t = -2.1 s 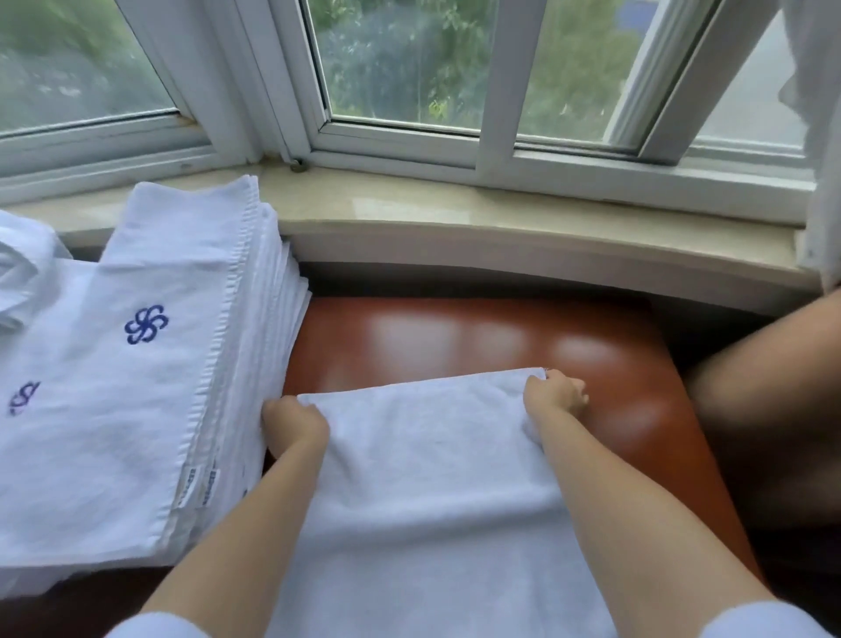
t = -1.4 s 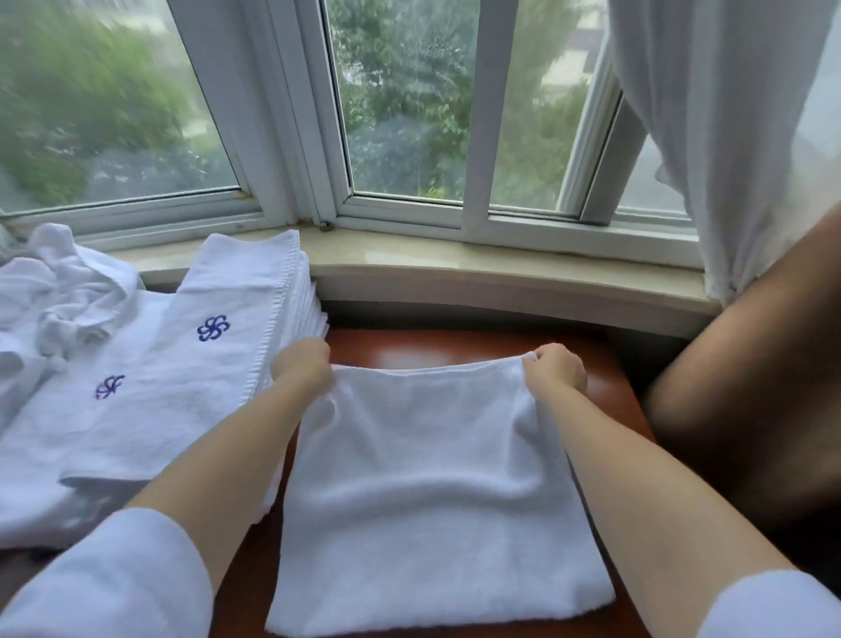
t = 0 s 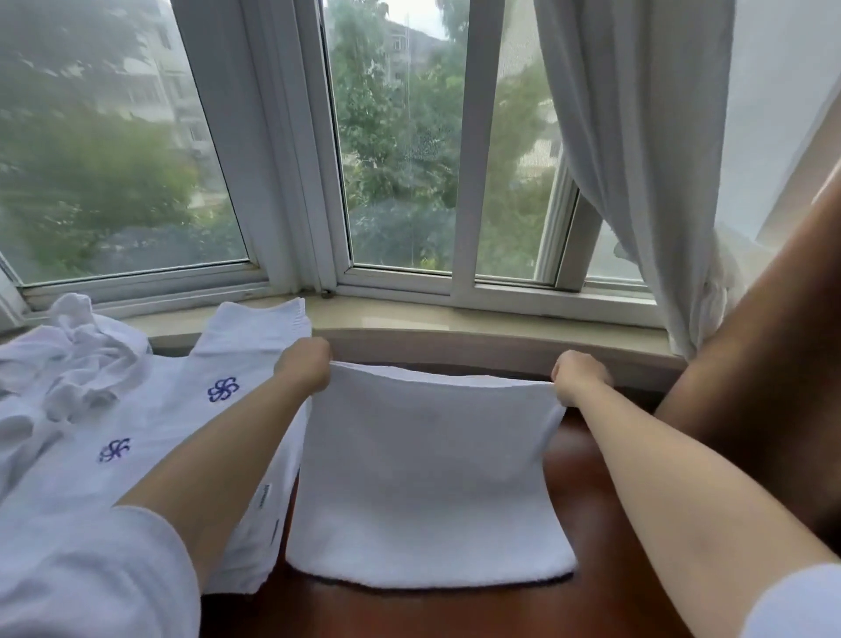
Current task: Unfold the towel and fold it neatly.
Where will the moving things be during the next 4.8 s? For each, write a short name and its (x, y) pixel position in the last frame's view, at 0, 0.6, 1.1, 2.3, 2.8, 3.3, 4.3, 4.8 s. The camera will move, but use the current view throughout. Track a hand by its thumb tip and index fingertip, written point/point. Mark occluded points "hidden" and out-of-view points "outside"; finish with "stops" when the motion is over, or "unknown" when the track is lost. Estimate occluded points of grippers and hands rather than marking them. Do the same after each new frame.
white towel with small red flower: (431, 476) (441, 451) (438, 475) (432, 479) (429, 457) (347, 423) (23, 455) (32, 460)
left hand: (308, 370)/(322, 365) (349, 385)/(355, 395) (322, 499)/(312, 492) (346, 477)/(320, 476) (364, 442)/(352, 428) (275, 401)/(246, 376) (18, 520)/(24, 531) outside
right hand: (572, 387)/(555, 386) (549, 404)/(541, 404) (543, 520)/(555, 522) (537, 504)/(562, 511) (521, 443)/(522, 436) (437, 376)/(448, 359) (119, 354)/(125, 339) (149, 331)/(145, 317)

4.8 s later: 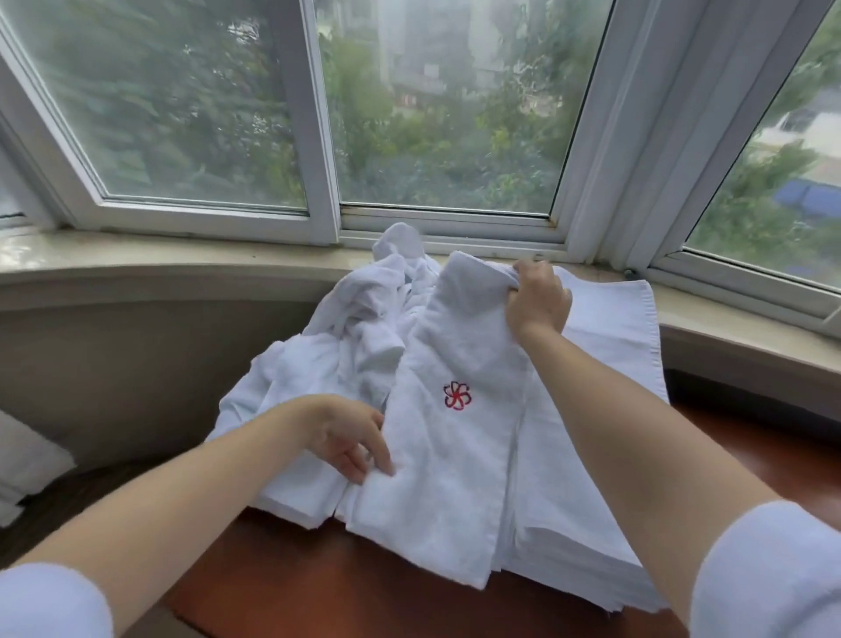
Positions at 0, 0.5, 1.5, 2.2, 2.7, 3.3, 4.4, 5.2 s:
white towel with small red flower: (451, 408) (449, 393) (453, 403) (431, 469) stops
crumpled white towels, loose bunch: (374, 309) (374, 309) (374, 305) (378, 314) (393, 266) (485, 249) (604, 364) (604, 364)
crumpled white towels, round bundle: (282, 379) (282, 379) (282, 379) (282, 379) (282, 379) (282, 379) (273, 388) (362, 288)
left hand: (389, 476)/(398, 462) (433, 308)/(439, 292) (417, 285)/(425, 278) (365, 257)/(350, 245) (398, 186)/(398, 164) (525, 132)/(523, 136) (348, 435)/(331, 347) (375, 254)/(348, 203)
right hand: (526, 290)/(517, 272) (510, 291)/(511, 287) (456, 335)/(454, 320) (405, 304)/(429, 272) (424, 286)/(437, 252) (493, 268)/(506, 247) (410, 381)/(412, 322) (338, 321)/(403, 236)

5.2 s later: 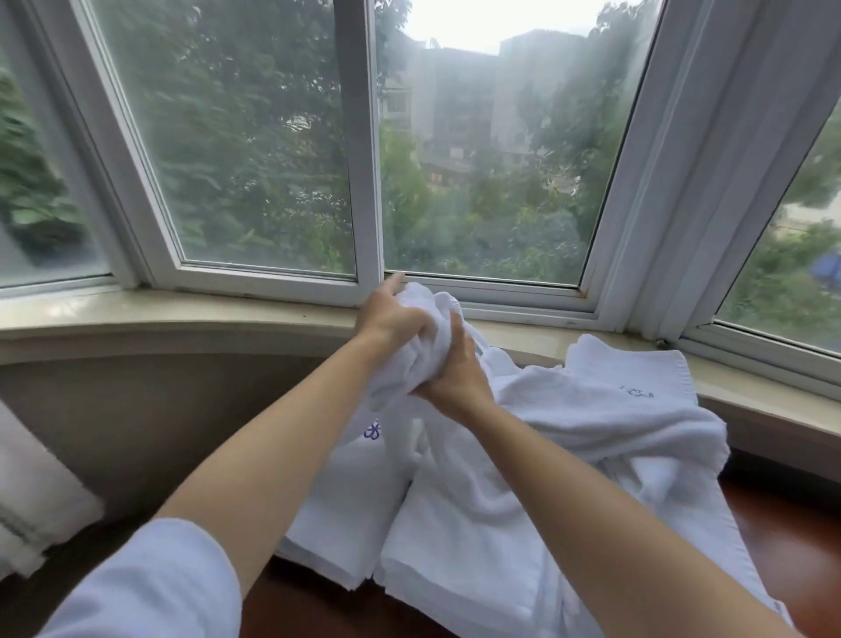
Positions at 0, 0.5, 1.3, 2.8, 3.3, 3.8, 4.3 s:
white towel with red flower and tag: hidden hidden hidden (823, 308) outside outside outside
crumpled white towels, round bundle: (410, 349) (562, 291) (554, 380) (546, 384) stops
left hand: (429, 319)/(405, 274) (566, 282)/(579, 207) (403, 384)/(399, 369) (788, 288)/(830, 302) outside outside outside
right hand: (393, 378)/(452, 304) (557, 311)/(619, 266) (483, 401)/(492, 355) outside outside outside outside

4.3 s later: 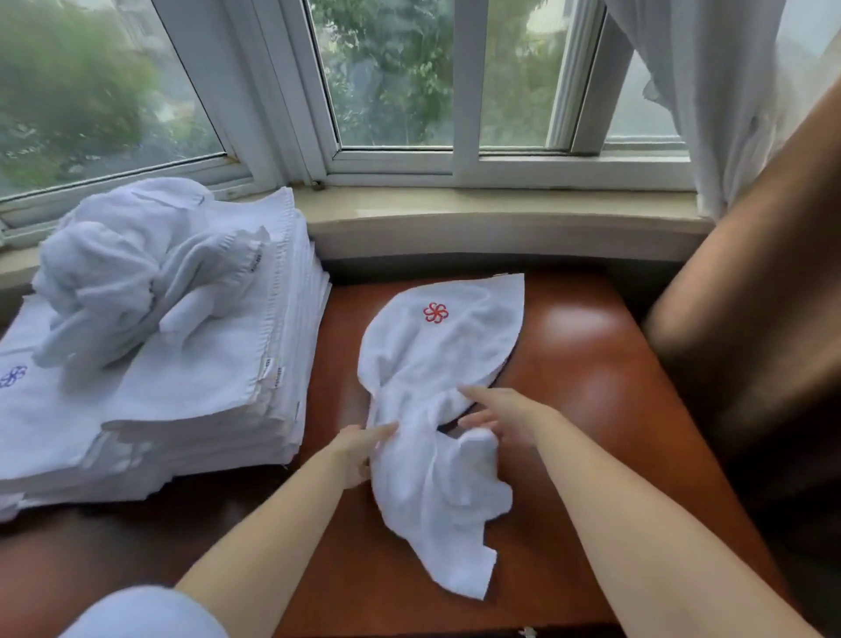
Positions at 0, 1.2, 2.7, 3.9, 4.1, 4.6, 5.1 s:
white towel with red flower and tag: (434, 414) (436, 324) (468, 440) (456, 437) stops
left hand: (403, 422)/(385, 435) (354, 242)/(362, 248) (363, 438)/(336, 435) (383, 367)/(375, 379) (383, 367)/(372, 374) (381, 358)/(371, 370) (372, 360)/(369, 367)
right hand: (458, 395)/(465, 415) (551, 256)/(544, 254) (570, 425)/(584, 410) (500, 377)/(496, 374) (510, 376)/(512, 361) (488, 371)/(507, 366) (508, 357)/(525, 355)

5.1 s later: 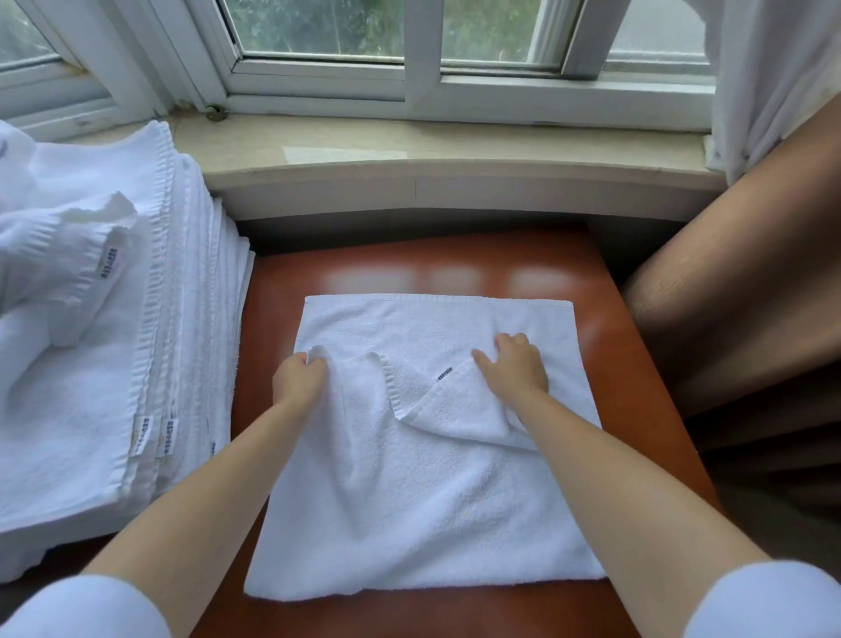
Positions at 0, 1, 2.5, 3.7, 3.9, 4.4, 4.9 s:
white towel with red flower and tag: (423, 447) (435, 419) (437, 330) (422, 288) (438, 375) (438, 379) (428, 363)
left hand: (311, 361)/(306, 375) (304, 276)/(309, 287) (178, 225)/(154, 228) (208, 298)/(224, 308) (245, 385)/(248, 392) (261, 346)/(271, 354) (310, 353)/(268, 354)
right hand: (478, 348)/(496, 341) (573, 310)/(572, 311) (722, 193)/(699, 183) (644, 232)/(628, 222) (623, 318)/(622, 316) (602, 301)/(601, 288) (537, 320)/(566, 318)

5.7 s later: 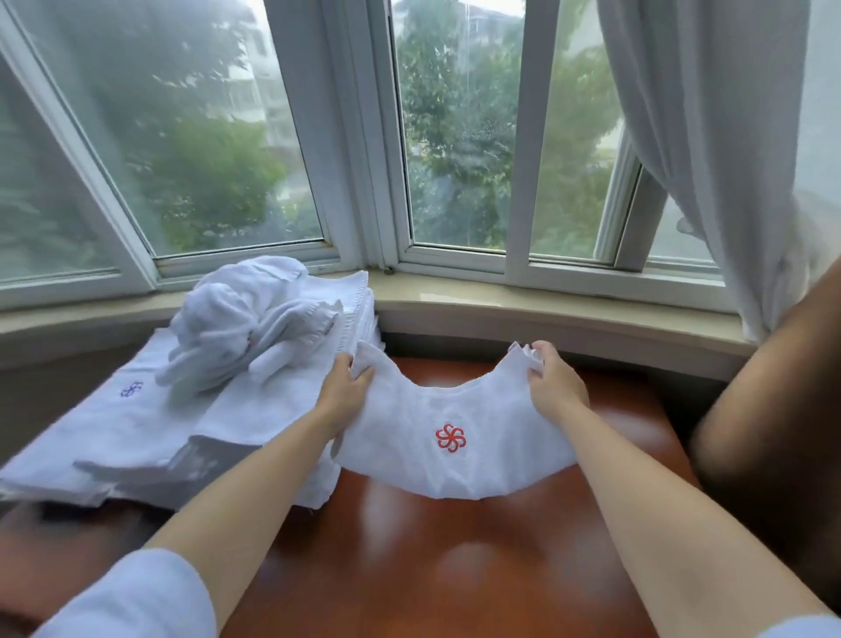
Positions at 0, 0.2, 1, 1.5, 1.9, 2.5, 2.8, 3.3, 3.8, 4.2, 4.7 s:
white towel with red flower and tag: (451, 438) (396, 416) (123, 323) (66, 350) (93, 384) (121, 404) (126, 410) (100, 403) (93, 396) (85, 404) (73, 403)
left hand: (370, 365)/(361, 368) (308, 343)/(297, 345) outside outside outside/(25, 412) (54, 419)/(73, 405) (56, 424)/(70, 411) (21, 451)/(59, 418) (27, 445)/(44, 426) (21, 454)/(35, 435) (58, 423)/(78, 417)
right hand: (537, 369)/(533, 345) (472, 335)/(469, 320) (150, 217)/(147, 207) (86, 260)/(87, 255) (107, 287)/(105, 284) (178, 312)/(180, 311) (186, 339)/(199, 323) (136, 393)/(152, 382) (94, 433)/(119, 405) (88, 446)/(106, 424) (108, 378)/(120, 373)

